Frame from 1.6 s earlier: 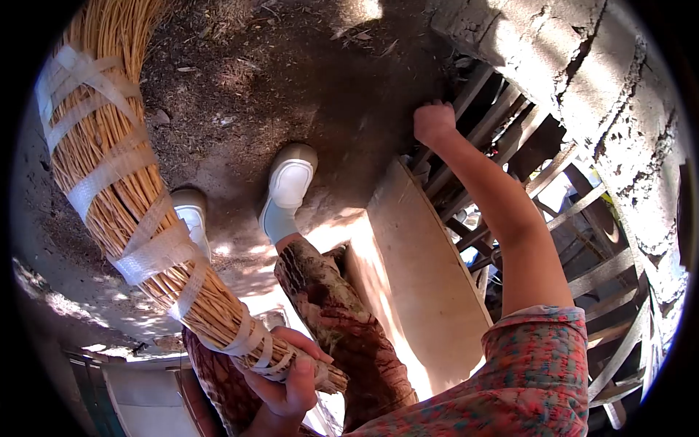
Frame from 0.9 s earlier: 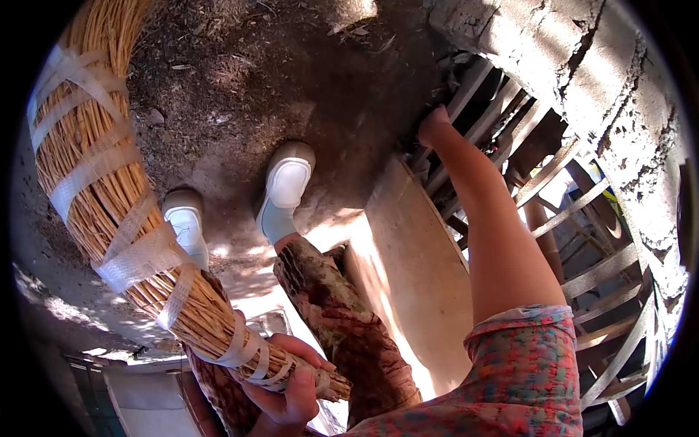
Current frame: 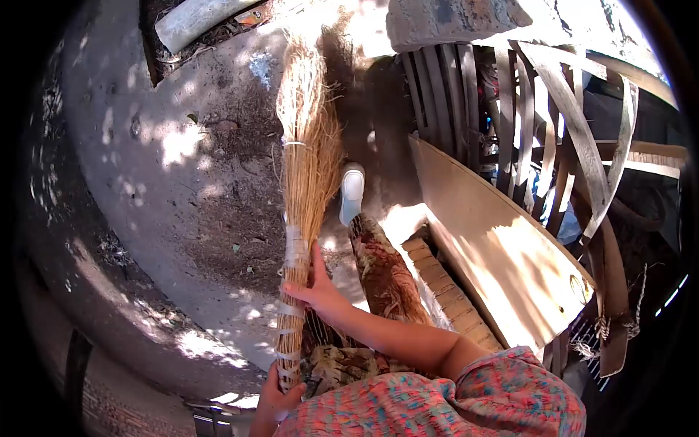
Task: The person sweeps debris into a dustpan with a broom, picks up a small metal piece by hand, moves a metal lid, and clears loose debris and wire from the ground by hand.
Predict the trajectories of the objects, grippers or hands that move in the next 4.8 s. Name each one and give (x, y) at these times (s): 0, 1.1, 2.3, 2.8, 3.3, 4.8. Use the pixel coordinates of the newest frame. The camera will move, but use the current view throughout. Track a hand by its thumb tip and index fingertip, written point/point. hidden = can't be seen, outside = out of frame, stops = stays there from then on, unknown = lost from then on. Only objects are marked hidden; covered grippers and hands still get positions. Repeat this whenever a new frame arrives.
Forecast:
straw broom with taped handle: (297, 224) (399, 193) (375, 200) (298, 199) (251, 154) (263, 169)
left hand: (302, 381)/(284, 355) (382, 302)/(364, 280) (372, 313)/(358, 294) (335, 329)/(316, 306) (313, 219)/(296, 213) (326, 212)/(311, 207)
right hand: (290, 282)/(316, 241) (380, 218)/(399, 199) (362, 230)/(383, 203) (311, 226)/(327, 196) (378, 103)/(377, 84) (408, 122)/(408, 110)

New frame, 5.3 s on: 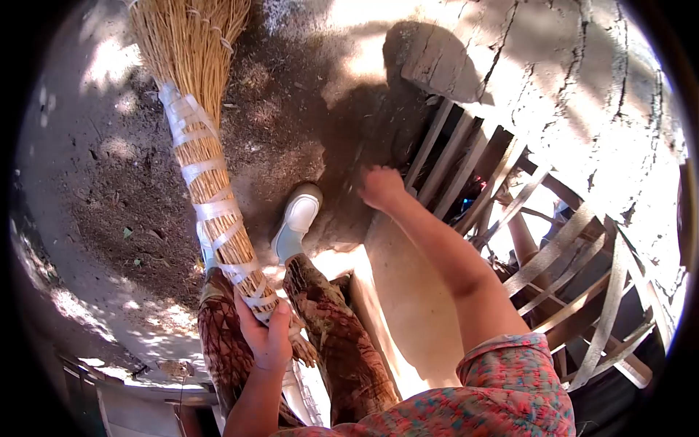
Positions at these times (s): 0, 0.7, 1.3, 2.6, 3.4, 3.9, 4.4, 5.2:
straw broom with taped handle: (197, 142) (402, 153) (371, 196) (311, 312) (278, 356) (273, 359) (278, 356) (199, 335)
left hand: (276, 307)/(243, 279) (396, 280)/(375, 251) (379, 354)/(357, 327) (294, 400)/(275, 379) outside/(273, 426) outside/(271, 428) outside/(260, 421) (238, 425)/(205, 397)
right hand: (362, 190)/(366, 176) (379, 174)/(402, 144) (341, 267)/(373, 198) (279, 344)/(306, 309) (267, 393)/(289, 345) (266, 399)/(286, 349) (264, 390)/(287, 342) (197, 361)/(220, 311)

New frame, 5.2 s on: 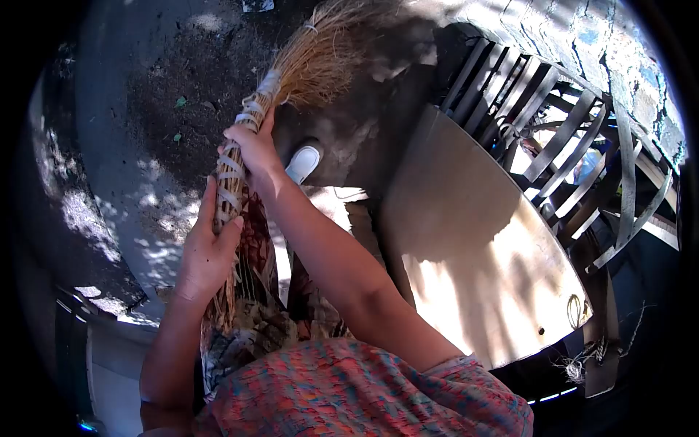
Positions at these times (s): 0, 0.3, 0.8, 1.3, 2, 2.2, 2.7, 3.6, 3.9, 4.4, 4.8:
straw broom with taped handle: (262, 98) (361, 137) (366, 97) (366, 72) outside (238, 52) (233, 76) (328, 91) (356, 142) (359, 218) (254, 216)
left hand: (246, 229)/(221, 189) (304, 265)/(288, 216) (319, 246)/(296, 195) (343, 257)/(313, 199) (317, 88)/(294, 59) (261, 167)/(255, 151) (252, 193)/(246, 182) (343, 247)/(337, 233) (341, 266)/(339, 259) (356, 335)/(348, 321) (285, 325)/(275, 310)
right hand: (238, 140)/(277, 117) (316, 177)/(354, 155) (327, 145)/(368, 122) (334, 137)/(378, 104) (315, 14)/outside (244, 106)/(281, 56) (241, 128)/(279, 83) (319, 143)/(359, 111) (329, 173)/(367, 143) (337, 262)/(367, 220) (247, 255)/(272, 212)

